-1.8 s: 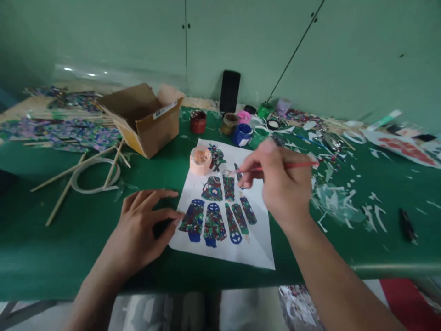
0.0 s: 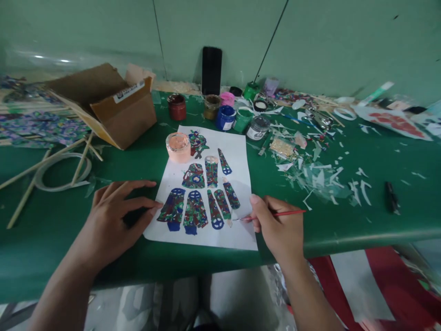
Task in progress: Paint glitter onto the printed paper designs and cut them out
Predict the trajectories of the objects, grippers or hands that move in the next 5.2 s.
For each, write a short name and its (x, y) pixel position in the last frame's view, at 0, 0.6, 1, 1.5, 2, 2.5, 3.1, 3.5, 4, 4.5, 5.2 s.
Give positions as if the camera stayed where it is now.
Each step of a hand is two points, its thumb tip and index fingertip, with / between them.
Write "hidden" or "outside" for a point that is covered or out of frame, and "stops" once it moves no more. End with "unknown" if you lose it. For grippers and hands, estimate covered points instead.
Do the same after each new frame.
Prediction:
red paintbrush: (269, 215) (271, 215) (270, 216) (270, 216) (276, 217) (262, 223) (238, 96) (235, 115) (225, 119) (230, 129) (206, 152)
jar of peach glitter paint: (178, 147) (178, 147) (178, 147) (178, 147) (178, 147) (178, 147) (182, 149) (173, 124) (184, 135) (182, 133) (180, 130)
left hand: (153, 207)/(160, 208) (155, 206)/(161, 208) (155, 206)/(161, 207) (155, 206)/(161, 206) (153, 207)/(161, 207) (155, 208)/(162, 208) (190, 161)/(178, 146) (185, 136)/(173, 116) (189, 148)/(184, 125) (189, 148)/(180, 126) (187, 143)/(181, 125)
right hand: (251, 194)/(255, 221) (251, 196)/(255, 223) (250, 197)/(255, 224) (252, 197)/(257, 224) (258, 194)/(260, 222) (246, 203)/(246, 232) (247, 49)/(230, 99) (250, 89)/(230, 118) (220, 91)/(216, 126) (218, 100)/(218, 138) (190, 140)/(200, 163)

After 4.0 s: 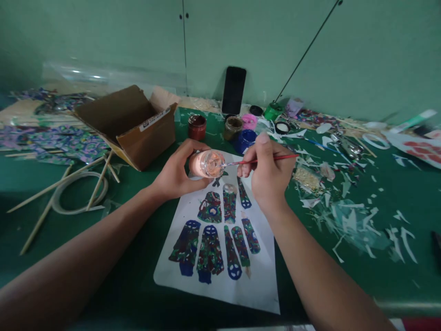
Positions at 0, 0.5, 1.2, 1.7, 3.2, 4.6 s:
red paintbrush: (260, 160) (267, 175) (232, 188) (233, 188) (234, 190) (256, 170)
jar of peach glitter paint: (208, 165) (205, 161) (202, 157) (203, 158) (203, 159) (207, 169)
right hand: (260, 132)/(247, 163) (257, 143)/(250, 179) (215, 173)/(223, 198) (215, 173)/(224, 199) (211, 176)/(221, 203) (251, 150)/(239, 170)

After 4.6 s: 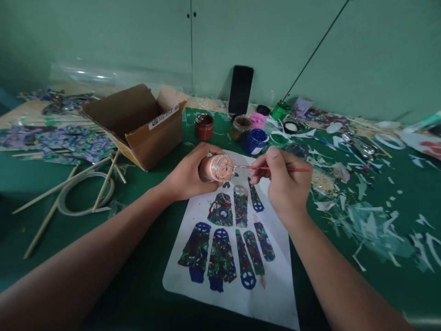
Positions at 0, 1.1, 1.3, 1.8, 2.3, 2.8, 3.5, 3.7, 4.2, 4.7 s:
red paintbrush: (273, 168) (265, 170) (274, 164) (249, 191) (253, 188) (253, 193) (233, 216) (255, 199) (312, 153) outside
jar of peach glitter paint: (218, 168) (218, 170) (218, 170) (216, 161) (216, 161) (216, 160) (216, 161) (215, 159) (213, 164) (200, 178)
white paper sheet with colorful printed designs: (231, 230) (231, 230) (231, 230) (231, 230) (231, 230) (231, 230) (231, 230) (231, 230) (239, 215) (223, 229)
left hand: (217, 183)/(223, 158) (218, 183)/(223, 158) (219, 183)/(222, 159) (222, 178)/(217, 153) (222, 178)/(217, 152) (223, 177)/(216, 152) (223, 179)/(216, 153) (224, 177)/(216, 151) (219, 183)/(213, 158) (208, 190)/(199, 166)
right hand: (269, 147)/(253, 169) (257, 151)/(248, 169) (275, 142)/(261, 163) (230, 170)/(241, 200) (233, 168)/(243, 198) (228, 175)/(247, 207) (201, 210)/(233, 231) (234, 181)/(243, 209) (306, 136)/(289, 146) outside

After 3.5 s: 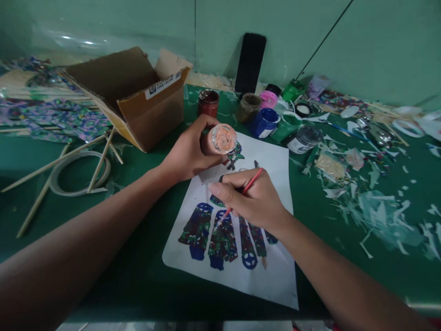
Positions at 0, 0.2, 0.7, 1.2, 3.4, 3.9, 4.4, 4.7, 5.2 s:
red paintbrush: (239, 197) (266, 178) (335, 127) outside hidden (358, 290) (298, 255) (266, 221) (274, 170)
jar of peach glitter paint: (220, 141) (219, 139) (216, 143) (201, 158) (200, 173) (134, 222) (166, 242) (171, 209) (172, 154)
white paper sheet with colorful printed designs: (232, 214) (232, 214) (243, 200) (227, 215) hidden (212, 250) (209, 219) (203, 209) (215, 186)
left hand: (226, 160)/(220, 131) (228, 158)/(220, 129) (222, 164)/(217, 136) (211, 172)/(200, 145) (204, 206)/(208, 160) (141, 241)/(137, 197) (171, 256)/(156, 236) (186, 222)/(160, 202) (191, 162)/(178, 144)
right hand: (204, 189)/(238, 214) (245, 155)/(251, 190) (332, 105)/(307, 121) outside unknown

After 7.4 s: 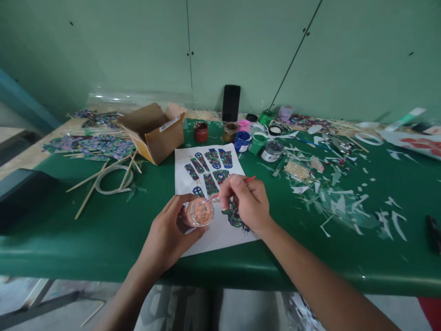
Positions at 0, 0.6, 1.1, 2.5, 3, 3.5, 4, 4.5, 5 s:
red paintbrush: (229, 189) (291, 214) (273, 211) stops
jar of peach glitter paint: (198, 213) (186, 222) (184, 231) (182, 232) stops
left hand: (200, 224)/(196, 203) (192, 235)/(189, 209) stops
right hand: (231, 175)/(221, 200) (298, 196)/(281, 216) (268, 195)/(264, 215) (267, 196)/(263, 216) (268, 195)/(263, 215) (273, 193)/(262, 216) (261, 197)/(257, 218) stops

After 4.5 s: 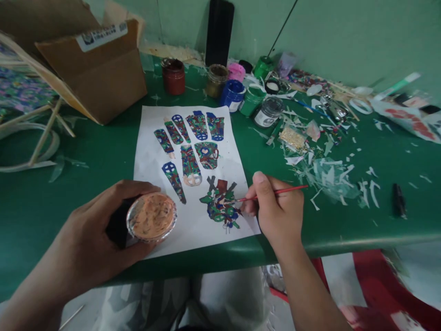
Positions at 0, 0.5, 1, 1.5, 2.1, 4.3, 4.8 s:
jar of peach glitter paint: (152, 219) (151, 218) (150, 217) (150, 217) (151, 217) (141, 213) (141, 213)
right hand: (254, 173)/(246, 200) (255, 172)/(245, 198) (253, 174)/(245, 199) (257, 173)/(247, 197) (260, 172)/(248, 198) (287, 95)/(287, 92) (294, 76)/(289, 81)

